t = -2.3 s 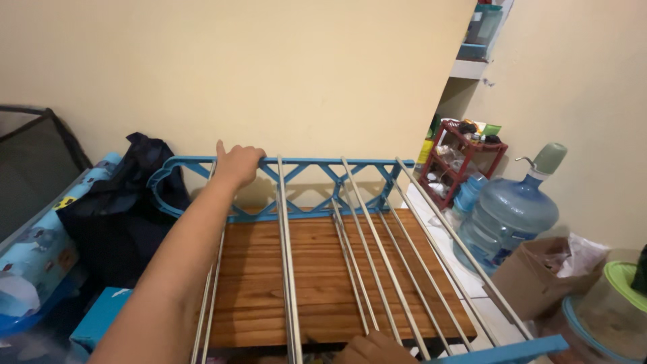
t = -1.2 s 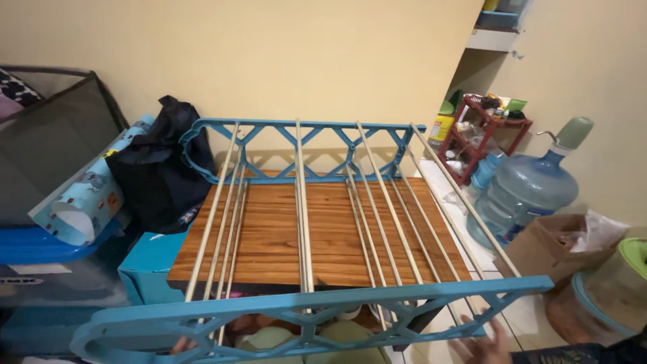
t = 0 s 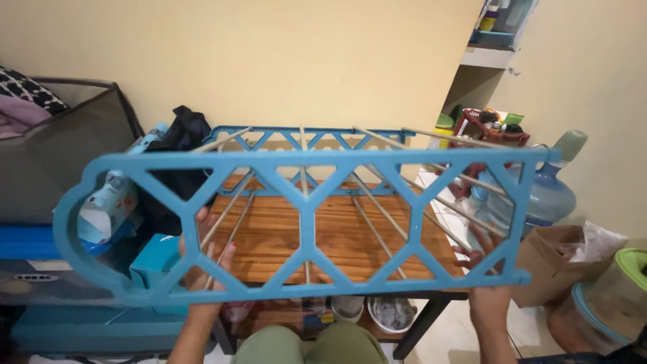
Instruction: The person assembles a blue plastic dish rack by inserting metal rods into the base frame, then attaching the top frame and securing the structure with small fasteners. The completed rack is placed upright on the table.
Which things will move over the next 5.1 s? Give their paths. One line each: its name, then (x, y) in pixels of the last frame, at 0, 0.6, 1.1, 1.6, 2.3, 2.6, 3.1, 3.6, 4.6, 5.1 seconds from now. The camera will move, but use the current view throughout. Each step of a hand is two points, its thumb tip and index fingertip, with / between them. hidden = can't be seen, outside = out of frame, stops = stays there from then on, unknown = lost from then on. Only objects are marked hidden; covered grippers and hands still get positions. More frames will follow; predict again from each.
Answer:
blue plastic rack with metal rods: (305, 202) (315, 131) (316, 135) (315, 138) (310, 141) (310, 141) (328, 145) (332, 143) (320, 148) (319, 149)
left hand: (230, 245)/(200, 225) (239, 133)/(224, 105) (244, 94)/(236, 63) (241, 82)/(243, 55) (244, 91)/(211, 59) (272, 162)/(275, 153) (295, 203)/(298, 188) (300, 204)/(300, 187) (301, 203)/(305, 193) (299, 204)/(306, 192)
right hand: (476, 250)/(488, 227) (510, 143)/(504, 134) (489, 91)/(483, 90) (477, 80)/(470, 87) (481, 99)/(514, 77) (368, 173)/(367, 168) (314, 184)/(313, 177) (309, 184)/(312, 182) (306, 190)/(311, 186) (308, 190)/(312, 185)

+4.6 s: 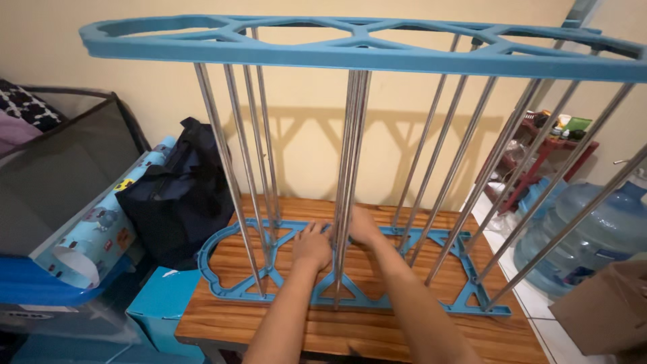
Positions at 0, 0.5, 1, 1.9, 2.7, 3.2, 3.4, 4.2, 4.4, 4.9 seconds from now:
left hand: (329, 242)/(333, 227) (327, 243)/(335, 226) (330, 241)/(335, 225) (346, 246)/(352, 236) (391, 252)/(384, 232) (389, 253)/(384, 231) (389, 253)/(384, 231) (389, 255)/(384, 233) (389, 255)/(383, 232) (394, 237)/(394, 230)
right hand: (335, 222)/(340, 217) (337, 224)/(342, 217) (340, 223)/(343, 221) (501, 219)/(498, 211) (396, 218)/(400, 215) (395, 218)/(399, 215) (397, 219)/(400, 216) (394, 221)/(399, 218) (396, 223)/(400, 222) (459, 247)/(460, 242)

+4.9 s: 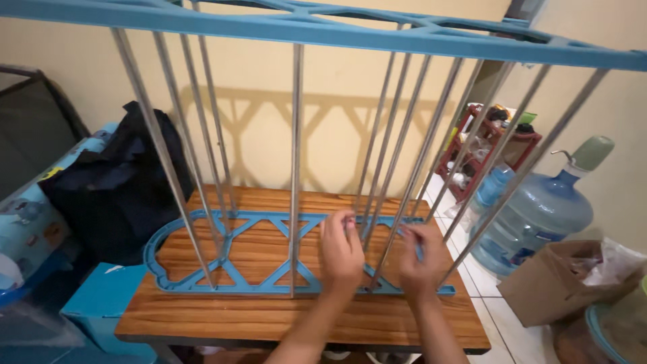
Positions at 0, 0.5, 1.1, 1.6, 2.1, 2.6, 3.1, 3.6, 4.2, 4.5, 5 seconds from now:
blue plastic rack with metal rods: (301, 157) (292, 160) (283, 154) stops
left hand: (349, 225)/(349, 218) (425, 251)/(425, 232) (409, 240)/(402, 219) (410, 240)/(402, 220) (409, 242)/(402, 222) (415, 248)/(410, 234) (415, 250)/(413, 237) (414, 250)/(416, 240) (417, 249)/(415, 240) stops
right hand: (409, 232)/(410, 228) (440, 213)/(440, 199) (415, 213)/(414, 206) (414, 212)/(414, 206) (414, 210)/(415, 206) (423, 238)/(421, 229) (421, 236)/(421, 231) (425, 232)/(421, 231) (421, 242)/(420, 237) (426, 244)/(422, 235) (420, 225)/(418, 217)

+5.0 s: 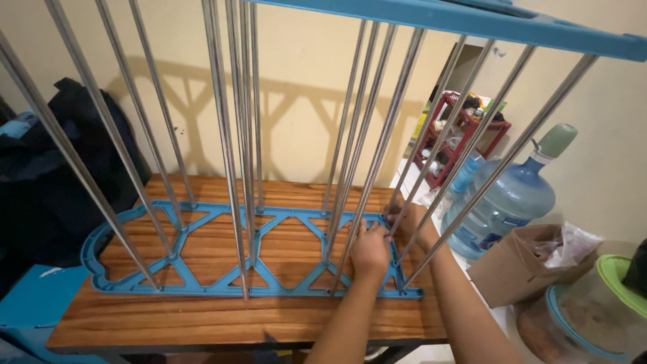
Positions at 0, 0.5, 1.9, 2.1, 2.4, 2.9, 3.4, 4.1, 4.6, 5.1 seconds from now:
left hand: (389, 238)/(387, 233) (388, 237)/(387, 233) (386, 238)/(386, 231) (385, 239)/(385, 233) (385, 239)/(385, 232) (384, 239)/(386, 231) (383, 239)/(386, 232) (395, 258)/(396, 253) (396, 264)/(396, 259) (394, 265)/(397, 261)
right hand: (392, 217)/(390, 209) (389, 213)/(389, 206) (402, 229)/(401, 220) (397, 232)/(395, 227) (392, 230)/(391, 226) (394, 230)/(395, 225) (395, 230)/(394, 226) (405, 257)/(405, 253) stops

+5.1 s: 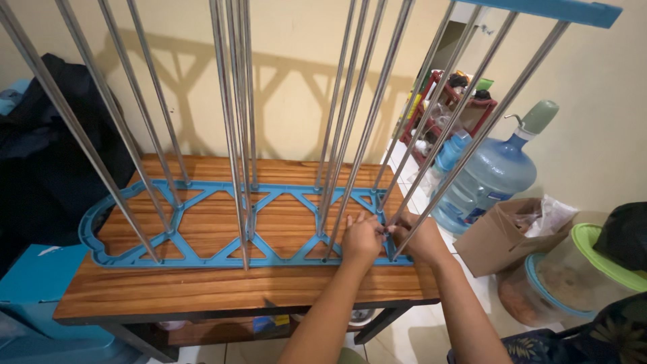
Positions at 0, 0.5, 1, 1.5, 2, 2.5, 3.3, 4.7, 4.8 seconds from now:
blue plastic rack with metal rods: (246, 123) (246, 122) (247, 126) (248, 124) (249, 124) (251, 126) (252, 127) (286, 116) (286, 116)
left hand: (382, 237)/(385, 233) (384, 237)/(385, 231) (383, 240)/(385, 229) (384, 251)/(385, 228) (386, 252)/(386, 230) (384, 250)/(385, 230) (386, 246)/(387, 241) (319, 224)/(322, 204) (320, 223)/(321, 205)
right hand: (392, 229)/(393, 228) (392, 230)/(393, 227) (409, 251)/(403, 239) (400, 253)/(398, 249) (402, 255)/(401, 253) (402, 260)/(400, 255) (462, 217)/(467, 217) (330, 205)/(330, 203) (330, 205)/(330, 204)

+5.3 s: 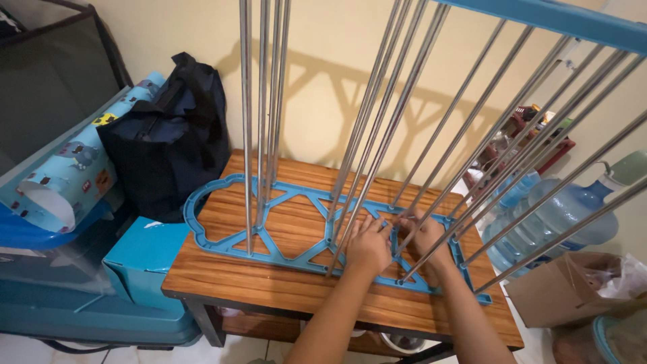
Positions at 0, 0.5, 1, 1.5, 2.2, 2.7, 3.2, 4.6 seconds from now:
blue plastic rack with metal rods: (376, 131) (374, 133) (376, 135) (375, 135) (376, 135) (371, 138) (365, 139) (364, 140)
right hand: (404, 220)/(402, 219) (401, 217)/(398, 216) (401, 217)/(400, 216) (400, 218)/(398, 217) (398, 222)/(398, 219) (401, 252)/(401, 248) stops

